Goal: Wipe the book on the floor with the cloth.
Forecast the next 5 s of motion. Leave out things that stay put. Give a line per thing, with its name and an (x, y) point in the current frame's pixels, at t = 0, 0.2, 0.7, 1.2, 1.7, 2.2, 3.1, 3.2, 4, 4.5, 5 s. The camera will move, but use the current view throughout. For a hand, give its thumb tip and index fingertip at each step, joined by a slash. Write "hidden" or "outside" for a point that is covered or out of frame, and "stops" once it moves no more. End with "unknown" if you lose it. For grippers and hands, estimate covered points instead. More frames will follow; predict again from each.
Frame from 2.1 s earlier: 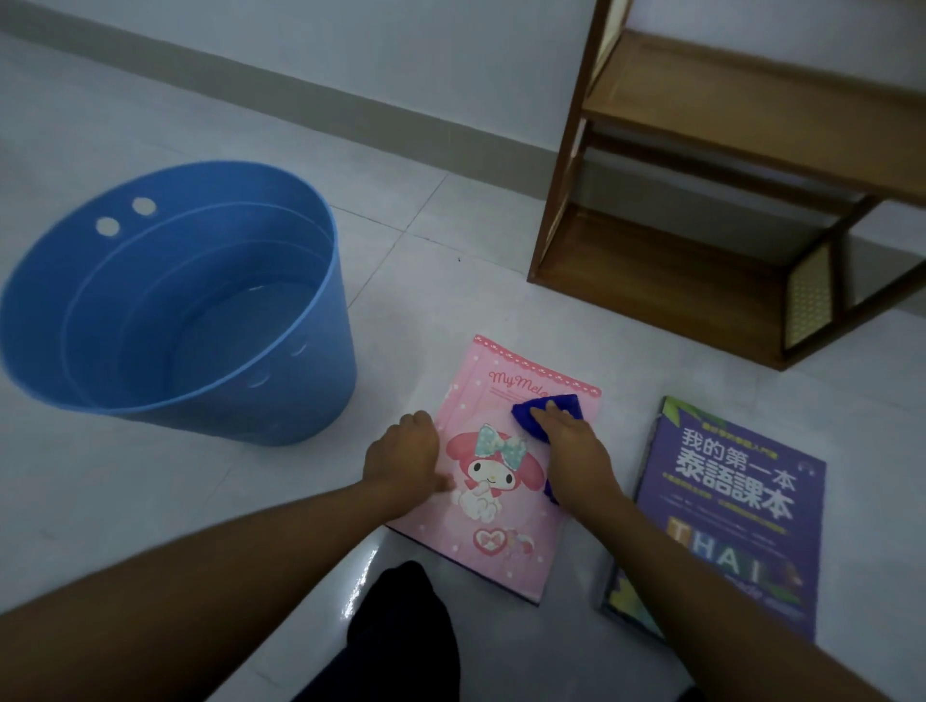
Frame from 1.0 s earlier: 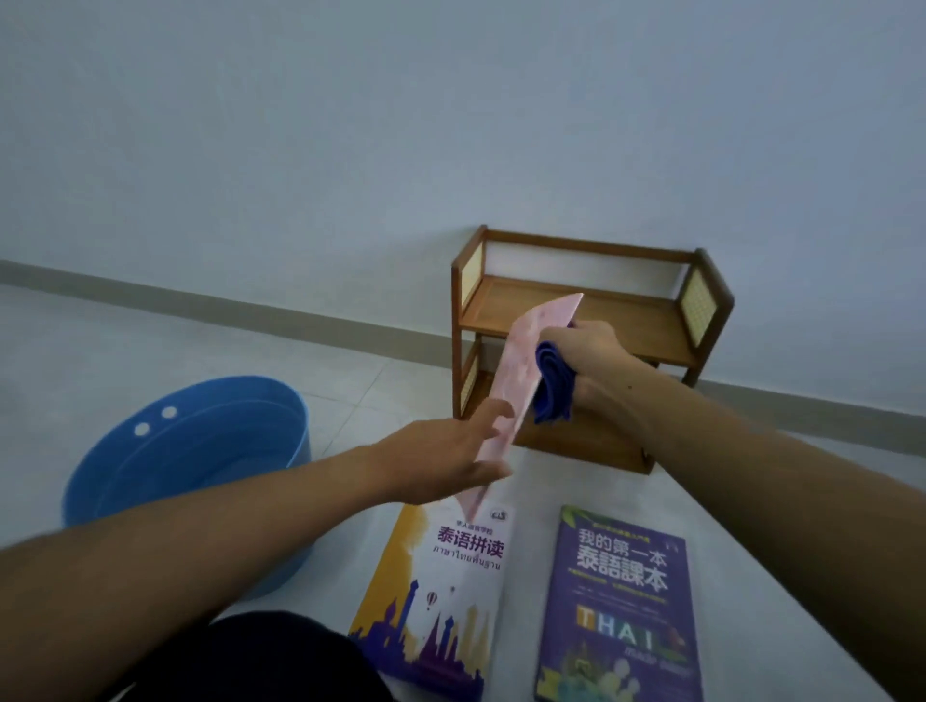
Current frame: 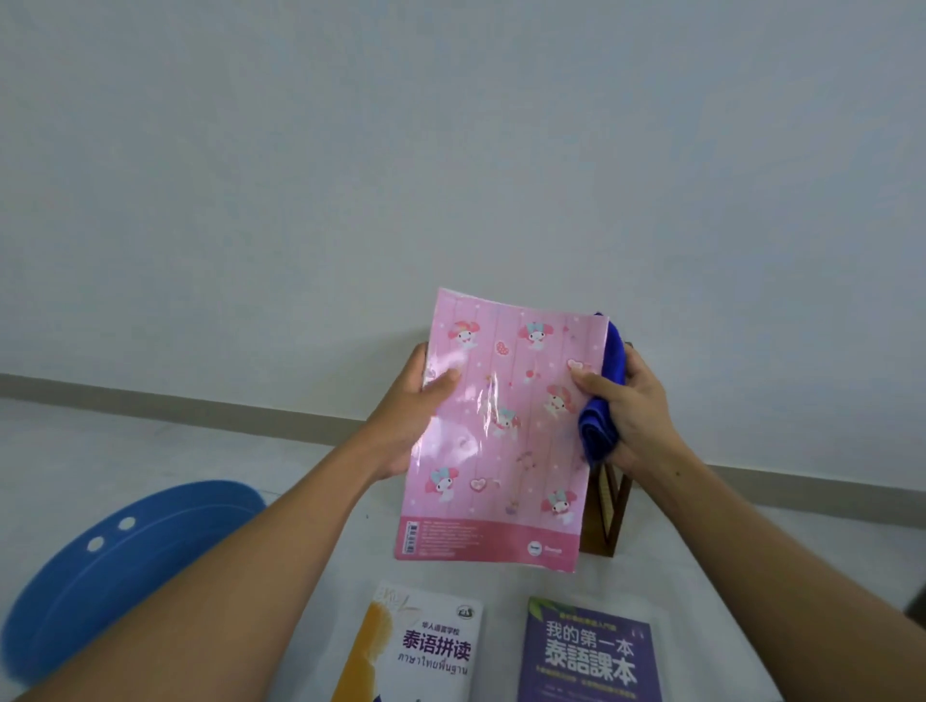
blue cloth: (602, 402) (607, 383) (541, 321) (586, 330) (537, 337) (485, 392) (489, 424) (519, 414) (533, 419) (569, 410) (636, 452)
pink My Melody notebook: (502, 427) (505, 428) (530, 443) (531, 427) (527, 412) (492, 387) (445, 358) (449, 364) (502, 432) (529, 471) (557, 487)
left hand: (462, 363)/(458, 340) (460, 360)/(461, 335) (488, 350)/(502, 329) (471, 342)/(485, 350) (463, 331)/(480, 330) (429, 331)/(446, 321) (384, 336)/(396, 323) (389, 332)/(401, 324) (489, 357)/(503, 377) (496, 388)/(529, 416) (494, 481)/(487, 480)
right hand: (572, 368)/(591, 346) (612, 351)/(625, 344) (515, 357)/(504, 307) (567, 363)/(558, 312) (542, 365)/(524, 326) (470, 450)/(457, 389) (503, 474)/(483, 421) (520, 457)/(508, 403) (542, 373)/(521, 371) (549, 401)/(551, 381) (612, 426)/(607, 415)

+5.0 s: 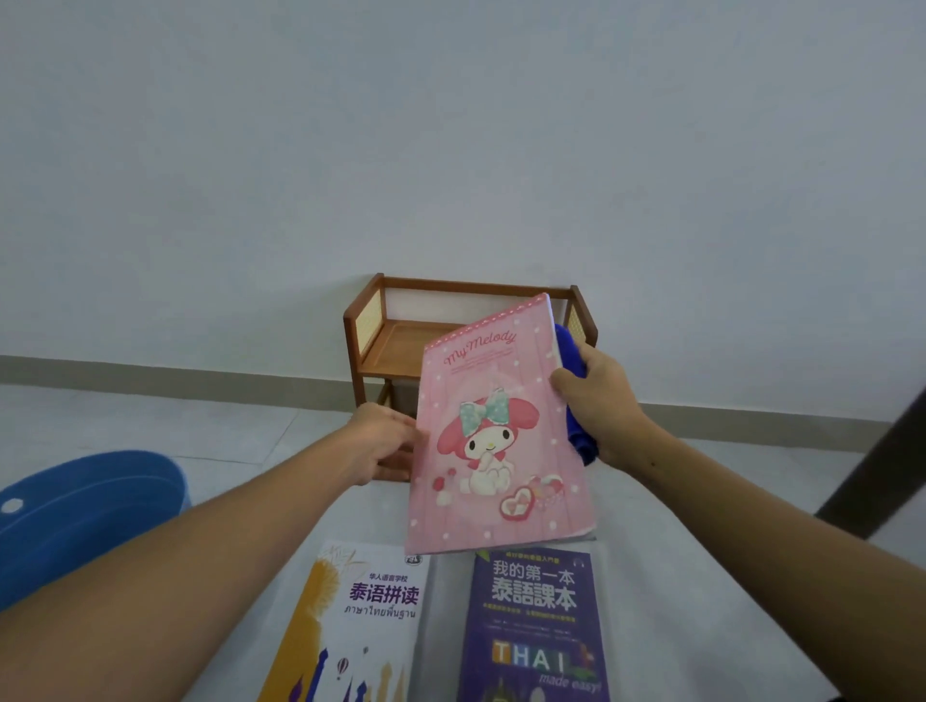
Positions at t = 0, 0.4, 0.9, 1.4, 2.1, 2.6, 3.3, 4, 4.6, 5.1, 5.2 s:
blue cloth: (576, 394) (645, 544) (647, 657) (631, 660) (616, 567) (433, 573) (362, 614) (360, 638) (342, 602) (341, 627) (360, 623)
pink My Melody notebook: (495, 434) (539, 531) (552, 647) (539, 649) (536, 645) (535, 633) stops
left hand: (431, 432)/(424, 432) (478, 513)/(468, 509) (493, 619)/(482, 616) (480, 624)/(473, 620) (473, 600)/(457, 597) (358, 545)/(361, 543) outside/(289, 619) outside/(293, 615) outside/(292, 616) outside/(294, 617) outside/(292, 622)
right hand: (551, 368)/(547, 357) (601, 502)/(605, 485) (610, 624)/(616, 616) (596, 618)/(603, 607) (614, 559)/(622, 536) (436, 546)/(436, 524) (340, 630)/(354, 595) (355, 661)/(350, 627) (333, 601)/(320, 575) (332, 636)/(323, 612) (348, 623)/(339, 601)

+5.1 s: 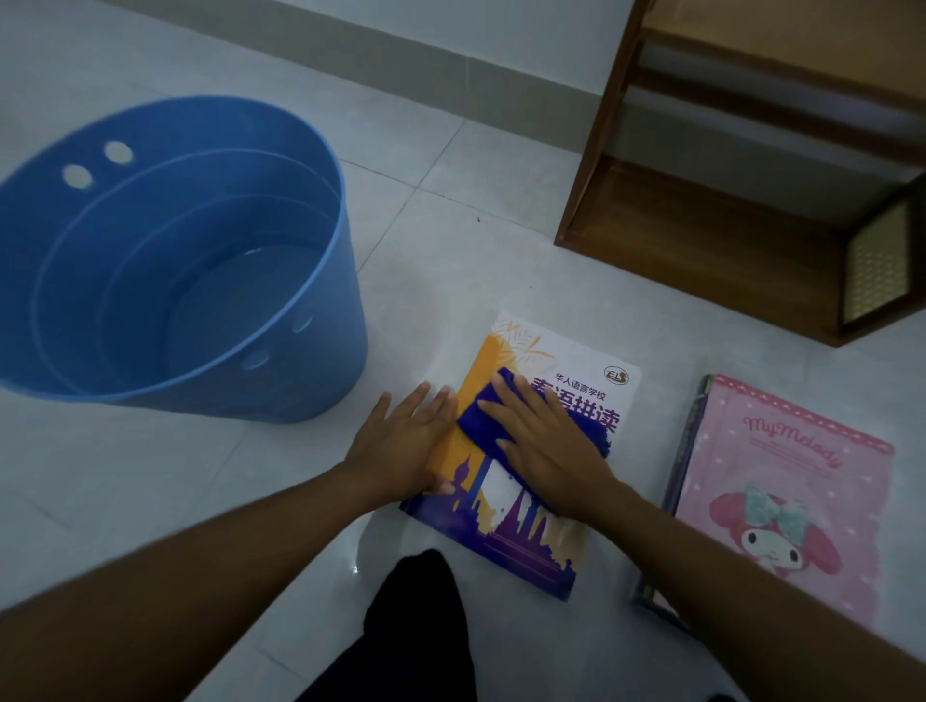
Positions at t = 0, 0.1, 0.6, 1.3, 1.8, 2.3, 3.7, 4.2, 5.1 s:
blue cloth: (514, 420) (534, 421) (481, 493) (565, 400) (581, 390) (572, 414) hidden hidden hidden
white, orange and purple Thai textbook: (524, 452) (524, 452) (524, 452) (524, 452) (521, 453) (524, 449) outside hidden hidden
left hand: (460, 487)/(457, 388) (449, 497)/(455, 393) (431, 507)/(452, 397) (429, 515)/(460, 396) (474, 446)/(452, 382) (482, 412)/(460, 382) outside unknown
right hand: (505, 428)/(491, 394) (521, 418)/(509, 387) (464, 530)/(450, 479) (569, 407)/(566, 366) (573, 433)/(587, 364) (555, 460)/(575, 384) unknown

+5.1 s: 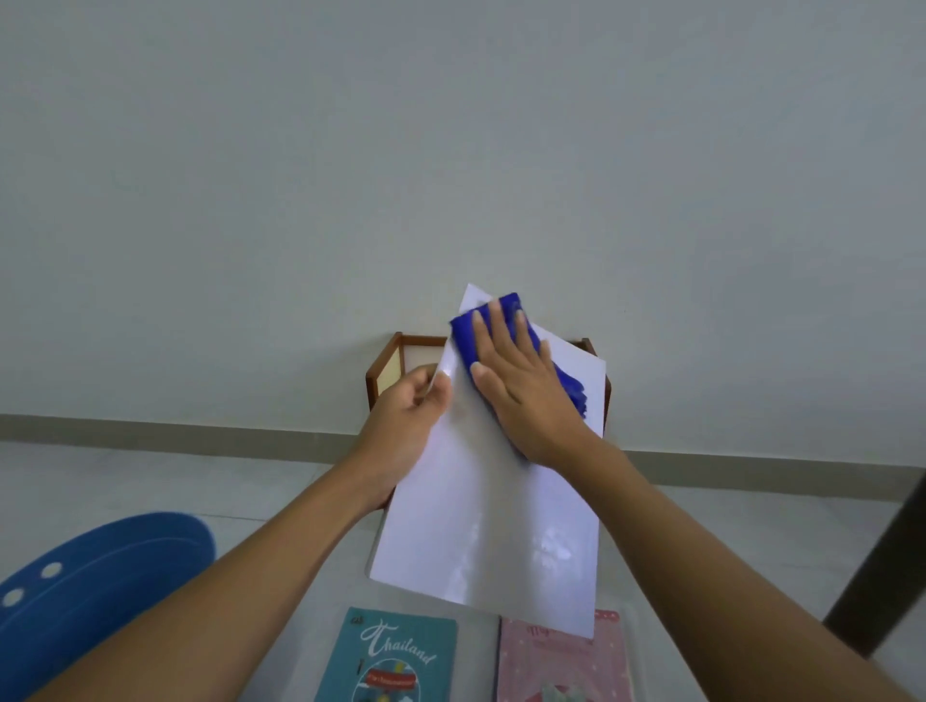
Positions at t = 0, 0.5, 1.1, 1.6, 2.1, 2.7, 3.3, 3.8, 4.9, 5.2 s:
blue cloth: (495, 336) (527, 351) (484, 388) (455, 431) (455, 441) (536, 416) (500, 440) (552, 483) (661, 649) (660, 680)
white, orange and purple Thai textbook: (495, 470) (479, 449) (450, 426) (419, 402) (418, 405) (439, 472) (450, 496) (501, 509) (583, 685) outside
left hand: (448, 369)/(464, 381) (422, 360)/(431, 392) (387, 357)/(403, 375) (354, 353)/(368, 378) (355, 356)/(369, 379) (421, 381)/(429, 400) (473, 455)/(476, 451) (523, 500)/(514, 440) (527, 669)/(499, 667) (529, 693)/(503, 691)
right hand: (480, 360)/(479, 307) (498, 372)/(502, 324) (458, 414)/(467, 365) (447, 460)/(451, 403) (453, 477)/(449, 421) (541, 399)/(551, 383) (514, 384)/(493, 404) (524, 426)/(538, 407) (604, 600)/(622, 569) (603, 633)/(624, 604)

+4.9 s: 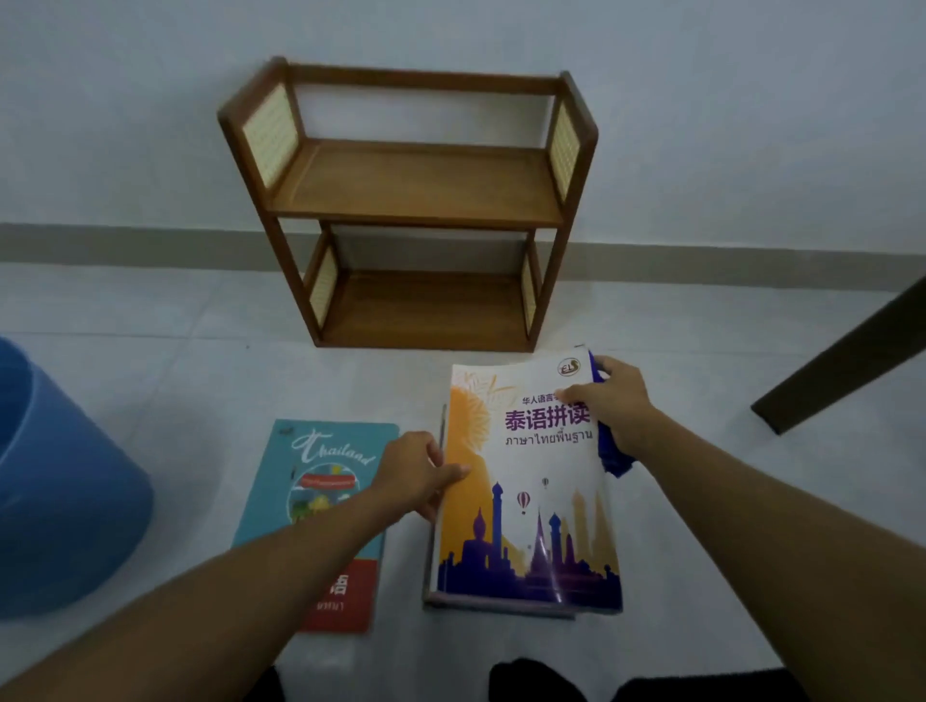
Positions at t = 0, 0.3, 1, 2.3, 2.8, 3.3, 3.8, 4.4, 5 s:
blue cloth: (611, 441) (602, 465) (588, 453) (357, 477) (307, 511) (300, 553) (296, 511) (285, 467) (321, 582)
white, orange and purple Thai textbook: (527, 481) (520, 499) (511, 500) (499, 495) stops
left hand: (468, 469)/(438, 469) (470, 486)/(443, 486) (461, 481)/(436, 490) (240, 513)/(254, 481) (256, 567)/(255, 491) (260, 567)/(252, 490) (260, 564)/(248, 492) (257, 564)/(254, 494) (257, 566)/(257, 494)
right hand: (556, 401)/(579, 369) (550, 429)/(574, 400) (561, 416)/(587, 398) (350, 443)/(349, 436) (304, 493)/(314, 461) (296, 582)/(292, 548) (286, 545)/(279, 513) (297, 485)/(264, 446) (337, 635)/(282, 586)

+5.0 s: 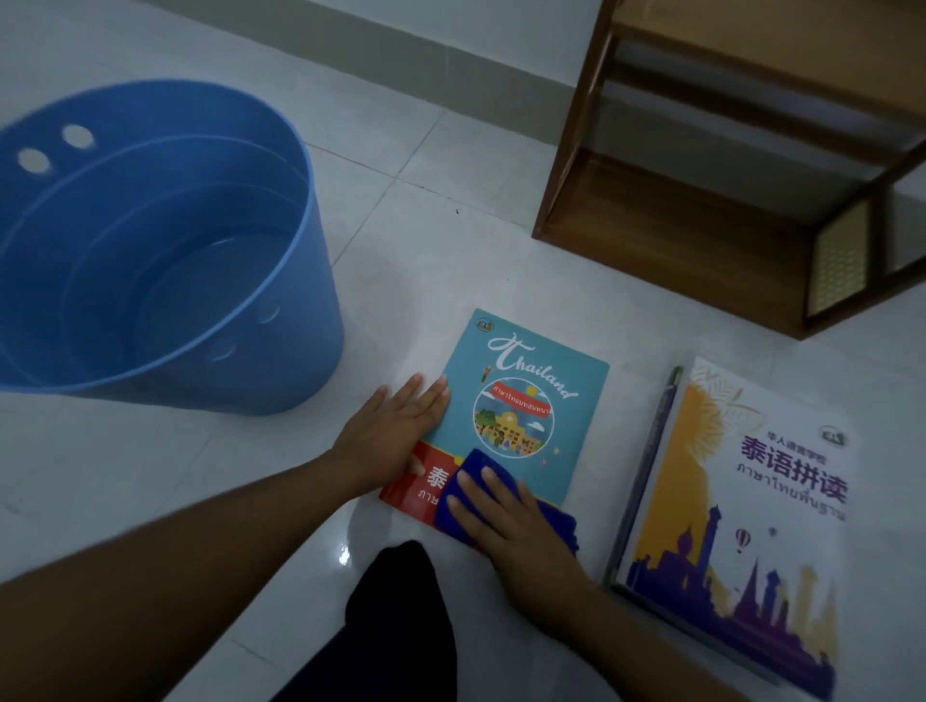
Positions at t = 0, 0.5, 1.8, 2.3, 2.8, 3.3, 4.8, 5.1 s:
blue cloth: (492, 499) (517, 455) (541, 358) (542, 417) (545, 421) (629, 351) hidden outside
teal and red Thailand book: (498, 437) (498, 437) (498, 437) (495, 439) (498, 432) (519, 353) outside outside
left hand: (431, 453)/(448, 381) (422, 485)/(428, 392) (422, 464)/(432, 390) (431, 423)/(421, 387) (477, 417)/(462, 398) (521, 321)/(519, 287) unknown
right hand: (491, 555)/(458, 489) (506, 470)/(501, 420) (525, 393)/(537, 327) (516, 452)/(549, 381) (534, 436)/(546, 384) (654, 297)/(608, 288) unknown

